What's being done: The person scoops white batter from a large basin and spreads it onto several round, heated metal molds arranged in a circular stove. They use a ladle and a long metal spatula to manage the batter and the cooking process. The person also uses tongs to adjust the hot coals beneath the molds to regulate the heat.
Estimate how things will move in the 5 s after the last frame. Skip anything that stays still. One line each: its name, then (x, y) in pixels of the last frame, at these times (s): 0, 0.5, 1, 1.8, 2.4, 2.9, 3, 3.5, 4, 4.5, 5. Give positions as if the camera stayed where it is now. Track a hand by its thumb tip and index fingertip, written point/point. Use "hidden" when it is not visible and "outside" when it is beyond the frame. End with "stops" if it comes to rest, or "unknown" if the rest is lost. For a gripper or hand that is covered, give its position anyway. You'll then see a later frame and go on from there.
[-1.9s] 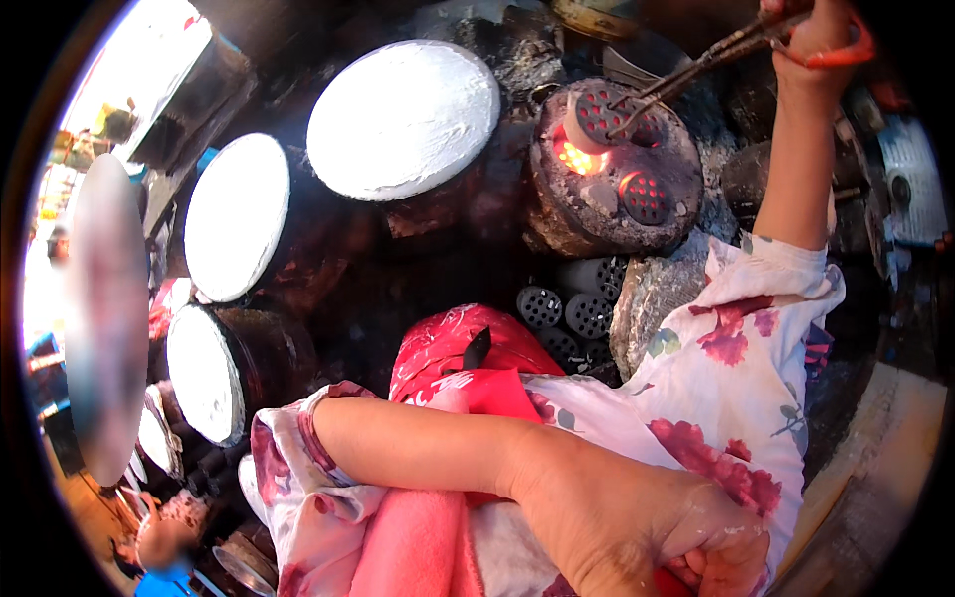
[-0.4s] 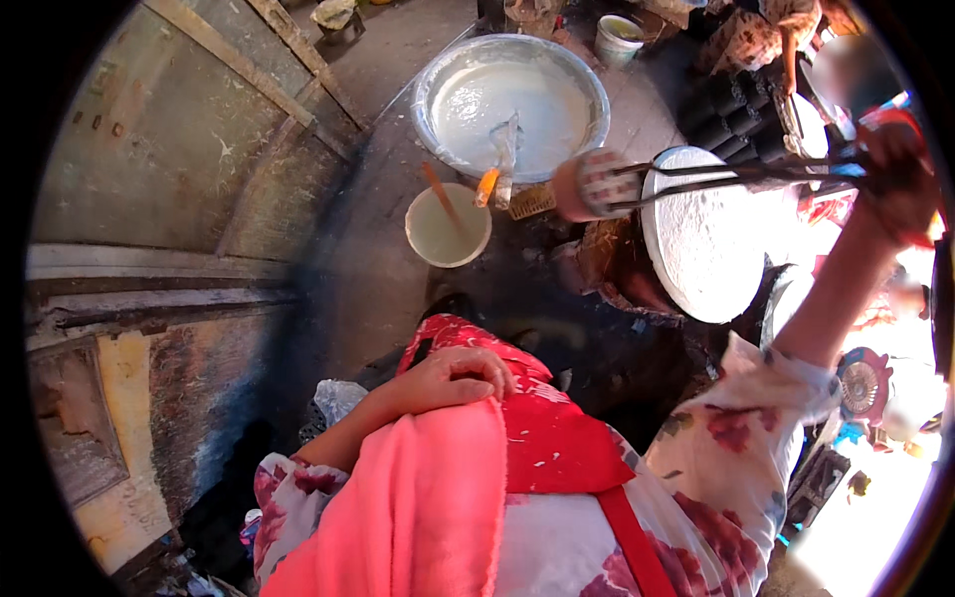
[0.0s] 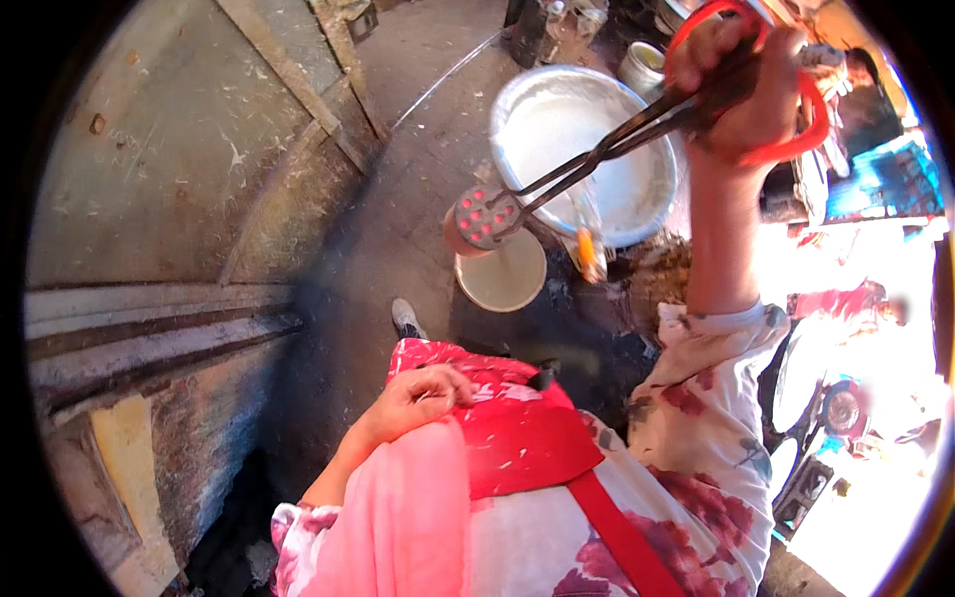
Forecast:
metal tongs with orange handles: (642, 131) (349, 46) (464, 45) (514, 81) (406, 78) (552, 557) outside outside outside outside outside
pale glowing honeycomb briquette: (483, 219) (312, 66) (454, 68) (502, 76) hidden hidden hidden hidden hidden hidden hidden
left hand: (452, 407)/(445, 410) (272, 306)/(266, 314) (294, 105)/(289, 130) (340, 68)/(334, 88) (275, 118)/(268, 141) (402, 323)/(392, 319) (459, 386)/(444, 376) (628, 486)/(614, 482) (703, 508)/(693, 505) (701, 559)/(690, 550) (701, 570)/(691, 561)
right hand: (804, 51)/(720, 43) (342, 26)/(364, 34) (460, 32)/(472, 40) (526, 77)/(523, 80) (402, 59)/(416, 72) (584, 582)/(574, 569) outside outside outside outside outside

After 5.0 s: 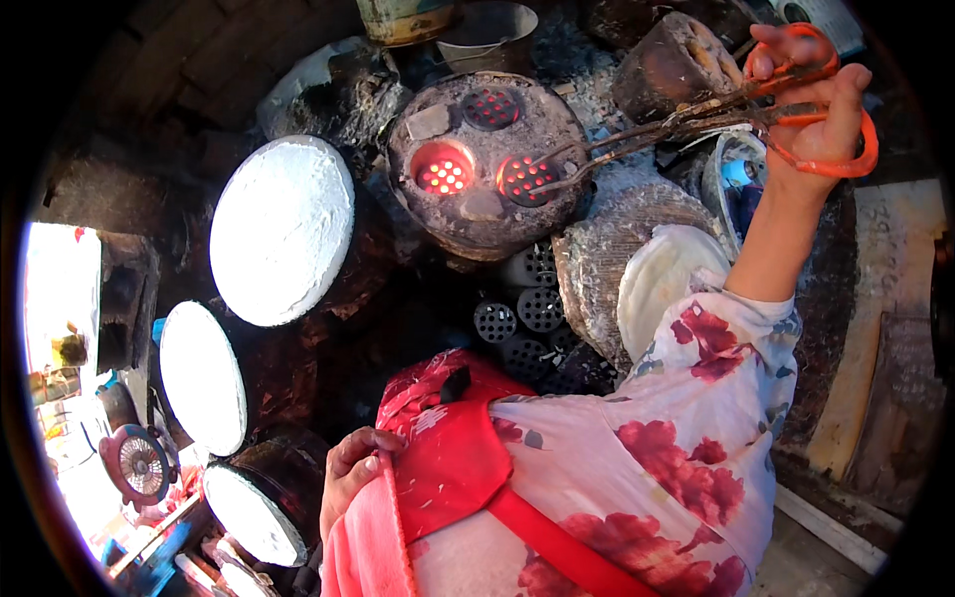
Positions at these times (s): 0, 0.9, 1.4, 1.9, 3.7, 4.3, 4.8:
metal tongs with orange handles: (679, 125) (675, 126) (675, 123) (605, 185) (535, 194) (438, 312) (416, 299)
dark glowing honeycomb briquette: (527, 179) (527, 179) (527, 179) (525, 180) (455, 166) stops
left hand: (378, 462)/(395, 449) (362, 447)/(382, 435) (369, 440)/(387, 432) (371, 448)/(389, 435) (372, 500)/(386, 484) (415, 544)/(426, 536) (429, 525)/(443, 519)
right hand: (869, 91)/(796, 52) (856, 70)/(790, 47) (825, 61)/(754, 41) (678, 162)/(660, 140) unknown

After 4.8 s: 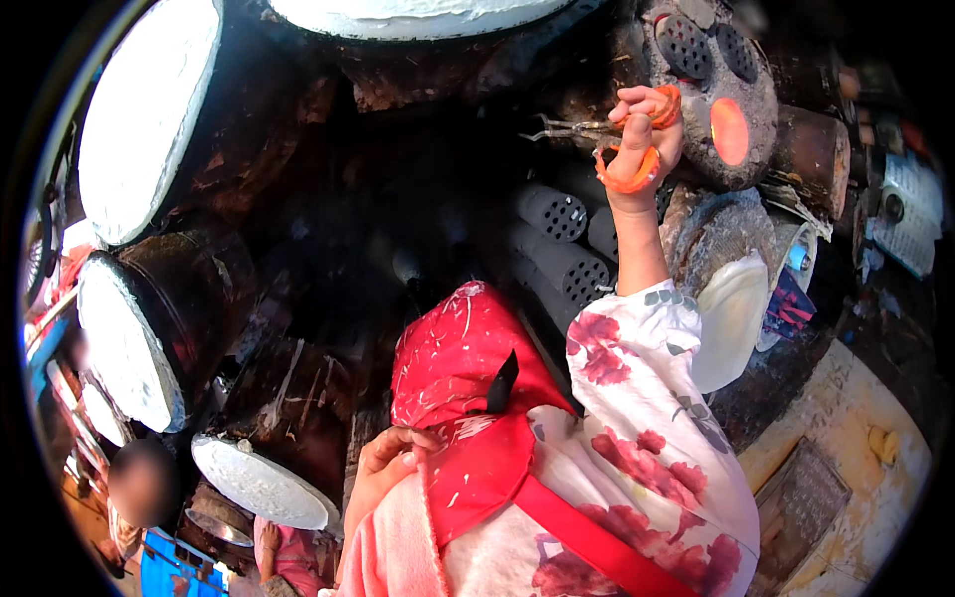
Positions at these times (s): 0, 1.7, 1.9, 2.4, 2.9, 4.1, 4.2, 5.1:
metal tongs with orange handles: (594, 131) hidden hidden (923, 257) (900, 204) (507, 256) (447, 250) (437, 206)
black honeycomb briquette: hidden (771, 216) (838, 219) (777, 148) (739, 138) stops
left hand: (414, 454)/(428, 445) (440, 491)/(451, 467) (452, 499)/(463, 473) (512, 450)/(504, 422) (550, 430)/(531, 401) (468, 250)/(486, 263) (456, 255)/(468, 273) (446, 193)/(456, 206)

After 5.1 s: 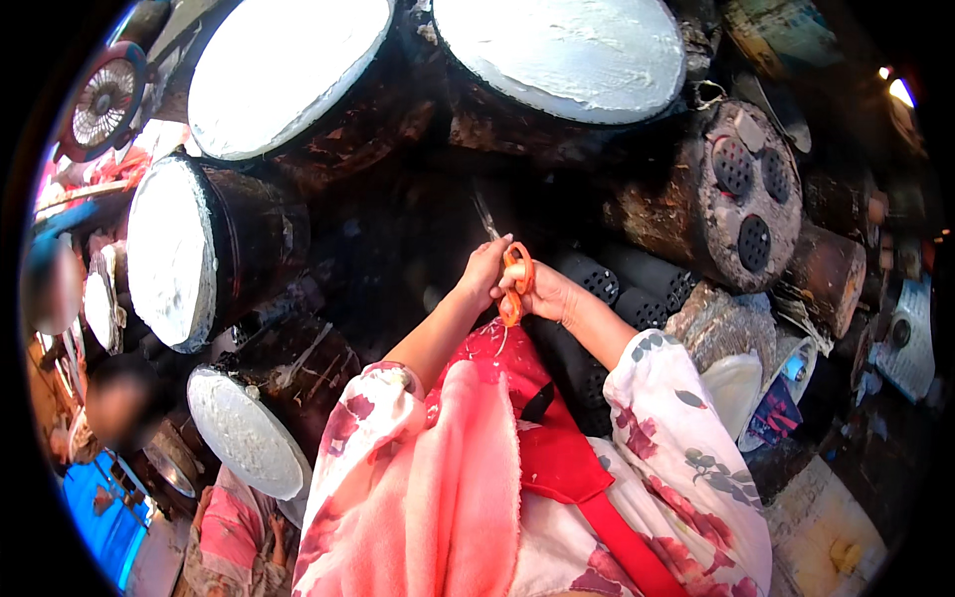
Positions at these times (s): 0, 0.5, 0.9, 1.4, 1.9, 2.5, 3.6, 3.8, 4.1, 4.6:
metal tongs with orange handles: (497, 243) (487, 203) (491, 252) (482, 238) (477, 272) (527, 376) (674, 286) (663, 292) (626, 335) (641, 367)
bare round metal griddle pan: hidden hidden hidden hidden (471, 225) (526, 293) (746, 186) (752, 191) stops
left hand: (506, 235)/(510, 249) (485, 190)/(491, 203) (493, 243)/(497, 257) (490, 229)/(492, 239) (490, 276)/(489, 284) (552, 437)/(547, 430) (662, 329)/(657, 310) (600, 354)/(595, 325) (446, 389)/(438, 366) (417, 401)/(412, 380)
right hand: (505, 282)/(496, 280) (479, 214)/(480, 219) (488, 264)/(488, 270) (475, 253)/(475, 252) (477, 308)/(483, 296) (527, 461)/(537, 439) (621, 337)/(636, 316) (606, 358)/(622, 344) (559, 416)/(578, 402) (580, 417)/(596, 410)

